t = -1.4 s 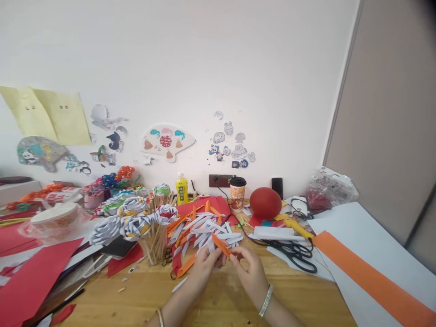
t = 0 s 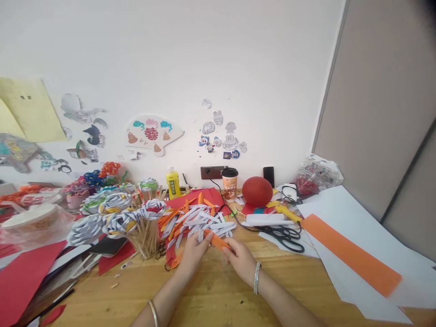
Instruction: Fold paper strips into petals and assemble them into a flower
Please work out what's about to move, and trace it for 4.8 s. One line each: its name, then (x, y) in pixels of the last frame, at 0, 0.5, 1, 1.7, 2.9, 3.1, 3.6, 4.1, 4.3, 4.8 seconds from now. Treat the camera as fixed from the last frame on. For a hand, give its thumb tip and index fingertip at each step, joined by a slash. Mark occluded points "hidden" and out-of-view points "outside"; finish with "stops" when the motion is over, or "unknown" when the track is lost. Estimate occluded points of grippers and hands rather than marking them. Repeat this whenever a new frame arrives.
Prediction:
bunch of folded white paper strips: (201, 236) (200, 235) (201, 236) (211, 247) (216, 249) (214, 248) (206, 252) (178, 229) (183, 229) (192, 233)
left hand: (216, 232)/(207, 247) (216, 235)/(214, 235) (213, 236)/(213, 234) (212, 231)/(214, 238) (217, 235)/(221, 241) (214, 232)/(216, 237) (201, 227)/(207, 234) (178, 216)/(178, 223) (185, 217)/(184, 225) (194, 221)/(198, 224)
right hand: (223, 247)/(219, 252) (225, 242)/(218, 238) (226, 244)/(217, 239) (219, 249)/(216, 252) (221, 249)/(212, 242) (218, 248)/(214, 246) (210, 261)/(211, 260) (217, 245)/(209, 239) (205, 231)/(200, 234) (211, 232)/(207, 224)

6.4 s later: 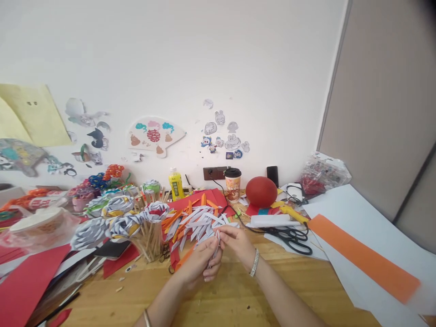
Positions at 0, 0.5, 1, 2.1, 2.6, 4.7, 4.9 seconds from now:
bunch of folded white paper strips: (215, 249) (214, 254) (220, 240) (179, 242) (180, 227) (182, 235) (181, 231)
left hand: (218, 239)/(221, 249) (219, 236)/(219, 248) (224, 241)/(222, 252) (182, 218)/(185, 226) (190, 225)/(188, 232) stops
right hand: (219, 233)/(213, 233) (218, 234)/(212, 228) (224, 226)/(218, 231) (200, 247)/(194, 245) (194, 227)/(193, 228) (191, 235)/(195, 237) (193, 237)/(193, 241)

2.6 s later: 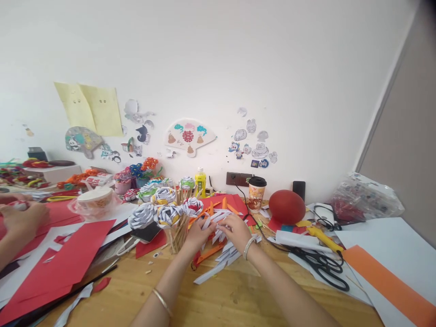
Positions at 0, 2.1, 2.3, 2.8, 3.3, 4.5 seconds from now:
pile of white and orange paper strips: (221, 231) (221, 231) (222, 231) (220, 231) (220, 229) (234, 231)
left hand: (217, 224)/(213, 230) (218, 224)/(213, 234) (219, 223)/(213, 233) (203, 226)/(207, 225) (208, 225)/(210, 227) (213, 213)/(210, 210)
right hand: (219, 227)/(218, 228) (217, 234)/(220, 238) (219, 237)/(218, 240) (217, 232)/(217, 236) (221, 230)/(221, 234) (246, 212)/(246, 213)

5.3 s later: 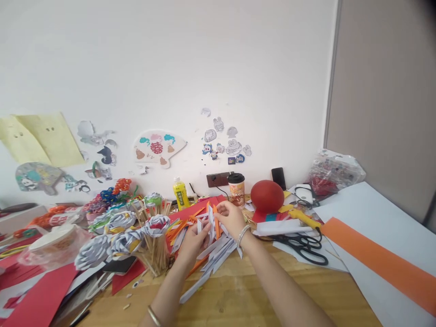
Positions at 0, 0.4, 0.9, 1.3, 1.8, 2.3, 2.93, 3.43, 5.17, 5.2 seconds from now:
bunch of folded white paper strips: (200, 228) (201, 231) (194, 233) (186, 235) (187, 238) (191, 242) (192, 241) (189, 240) (183, 237) (185, 235)
pile of white and orange paper strips: (214, 239) (214, 239) (214, 239) (207, 238) (204, 244) stops
folded white paper strip: (211, 221) (208, 222) (202, 226) hidden hidden hidden hidden hidden hidden hidden
left hand: (212, 223)/(215, 224) (214, 227)/(216, 224) (206, 230)/(202, 239) (195, 230)/(194, 238) (197, 232)/(197, 238) (201, 235)/(200, 243) (205, 237)/(203, 245) (199, 234)/(199, 243) (190, 229)/(193, 241) (192, 230)/(195, 241)
right hand: (216, 214)/(216, 211) (210, 219)/(211, 215) (207, 225)/(205, 216) (216, 237)/(213, 242) (207, 232)/(207, 232) (200, 231)/(201, 234) (204, 233)/(203, 228) (201, 240)/(194, 232) (205, 228)/(200, 227) (206, 227)/(201, 224)

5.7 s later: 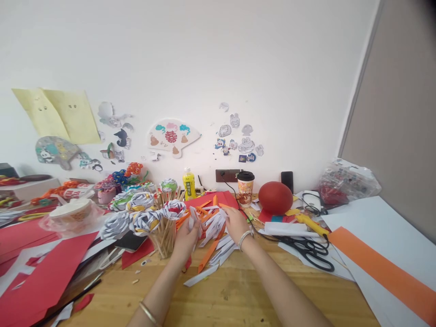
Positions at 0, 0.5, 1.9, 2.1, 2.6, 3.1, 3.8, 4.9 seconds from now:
bunch of folded white paper strips: (194, 221) hidden (205, 231) (209, 234) (204, 237) (207, 242) (197, 231) (201, 236)
folded white paper strip: hidden hidden (210, 221) (215, 223) (216, 225) (209, 238) hidden hidden
right hand: (228, 218)/(219, 209) (198, 226)/(195, 229) (212, 217)/(207, 209) (216, 213)/(211, 207) (218, 212)/(214, 207) (207, 225)/(210, 226) (199, 234)/(201, 224) (202, 239)/(201, 240)

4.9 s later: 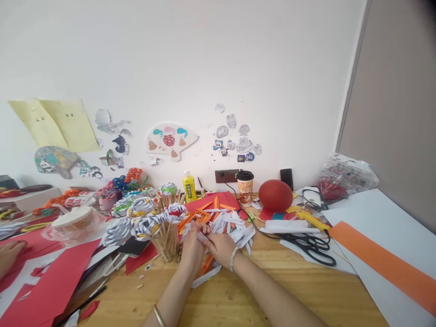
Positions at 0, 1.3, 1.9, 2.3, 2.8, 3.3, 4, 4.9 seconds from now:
bunch of folded white paper strips: (202, 237) (198, 233) (189, 232) (195, 237) (187, 229) (187, 231) (186, 230) (194, 230)
folded white paper strip: hidden hidden hidden hidden (199, 227) (202, 224) (205, 223) (209, 221)
left hand: (195, 220)/(203, 232) (207, 225)/(207, 232) (199, 222)/(201, 233) (195, 223)/(198, 231) (196, 220)/(195, 227) (200, 221)/(198, 225) (199, 222)/(198, 226) (204, 226)/(204, 225)
right hand: (204, 241)/(203, 241) (204, 209)/(206, 206) (205, 220)/(202, 222) (201, 216)/(198, 217) (209, 226)/(199, 220) (208, 233)/(197, 219) (213, 217)/(206, 216) (209, 213)/(209, 214)

